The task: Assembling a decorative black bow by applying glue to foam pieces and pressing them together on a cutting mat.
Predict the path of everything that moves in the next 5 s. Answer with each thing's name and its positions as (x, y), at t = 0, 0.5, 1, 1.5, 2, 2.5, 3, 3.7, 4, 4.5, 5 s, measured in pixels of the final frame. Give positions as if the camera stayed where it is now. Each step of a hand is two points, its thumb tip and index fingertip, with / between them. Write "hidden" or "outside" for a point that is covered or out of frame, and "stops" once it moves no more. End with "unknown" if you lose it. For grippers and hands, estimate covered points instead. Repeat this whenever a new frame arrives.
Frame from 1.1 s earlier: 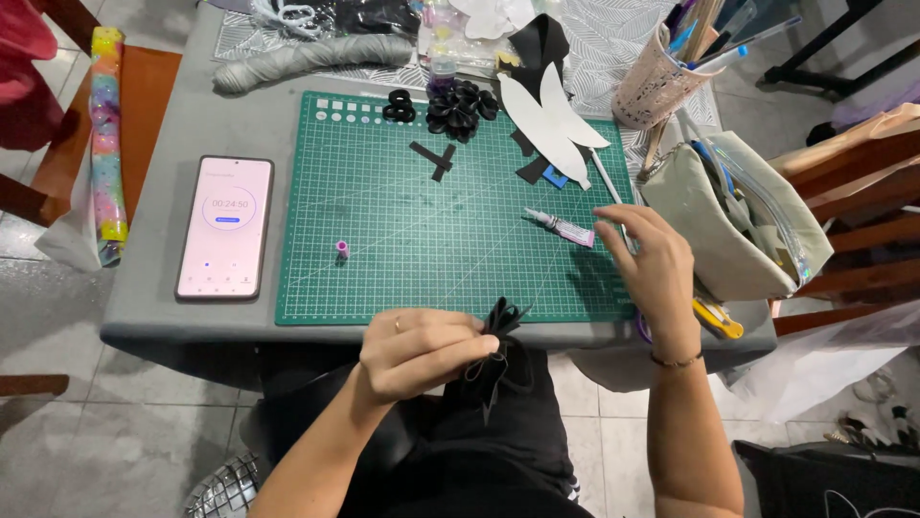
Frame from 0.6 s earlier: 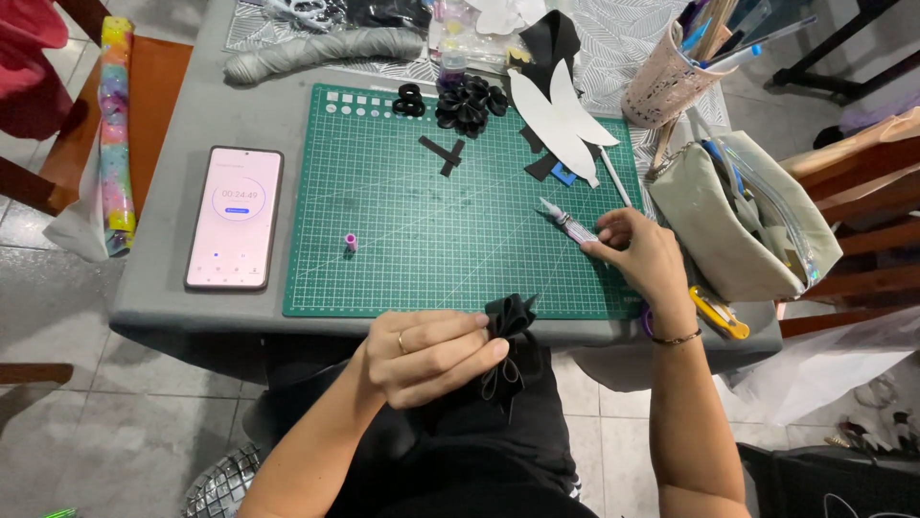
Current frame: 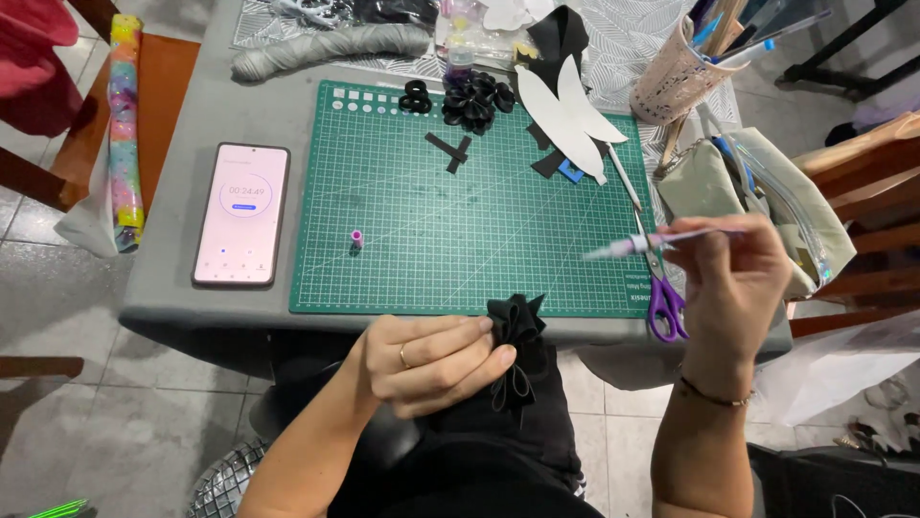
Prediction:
black foam bow with hair tie: (515, 347) (531, 352) (535, 356) (542, 360) (544, 361) (546, 362) (547, 361) (474, 313) (468, 307) (472, 321) (458, 322)
small pink glue tube: (654, 240) (621, 333) (616, 334) (625, 338) (631, 350) (629, 358) (652, 360) (591, 238) (571, 245) (571, 249) (560, 254)
left hand: (488, 342)/(509, 351) (508, 359)/(526, 360) (507, 370)/(527, 366) (512, 378)/(534, 371) (517, 377)/(536, 371) (522, 374)/(540, 371) (520, 376)/(540, 370) (495, 318)/(469, 303) (487, 311)/(470, 301) (489, 319)/(475, 306) (467, 331)/(467, 304)
right hand: (709, 232)/(706, 230) (682, 317)/(682, 314) (673, 319)/(675, 314) (678, 331)/(687, 325) (685, 345)/(695, 341) (678, 356)/(693, 355) (752, 380)/(710, 363) (615, 246)/(619, 226) (582, 260)/(587, 238) (578, 261)/(588, 242) (498, 321)/(502, 282)

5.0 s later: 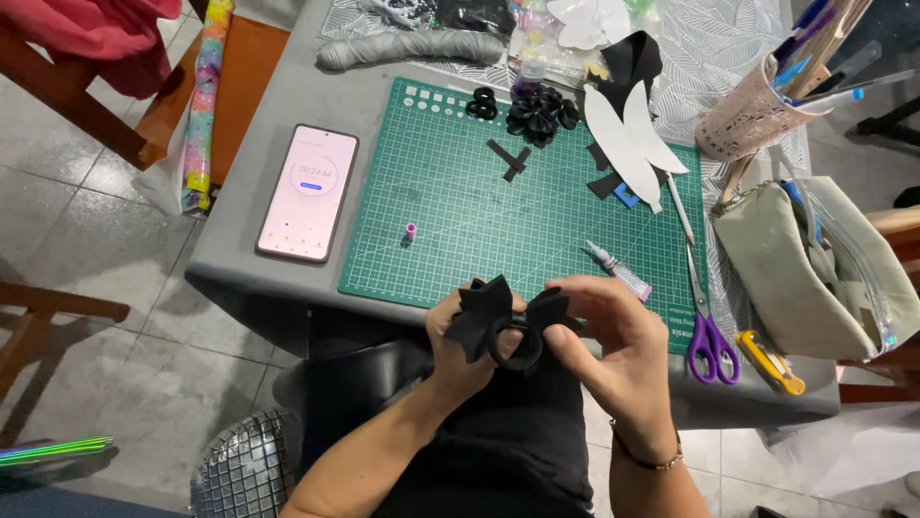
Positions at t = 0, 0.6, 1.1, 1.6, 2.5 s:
black foam bow with hair tie: (509, 322) (510, 312) (515, 307) (519, 301) (521, 297)
left hand: (518, 332)/(518, 307) (525, 318)/(529, 300) (533, 316)/(539, 295) (532, 312)/(546, 301) (537, 300)/(548, 290)
right hand: (550, 327)/(558, 290) (551, 326)/(566, 307) (555, 328)/(571, 318) (560, 323)/(576, 317) (558, 318)/(578, 308)

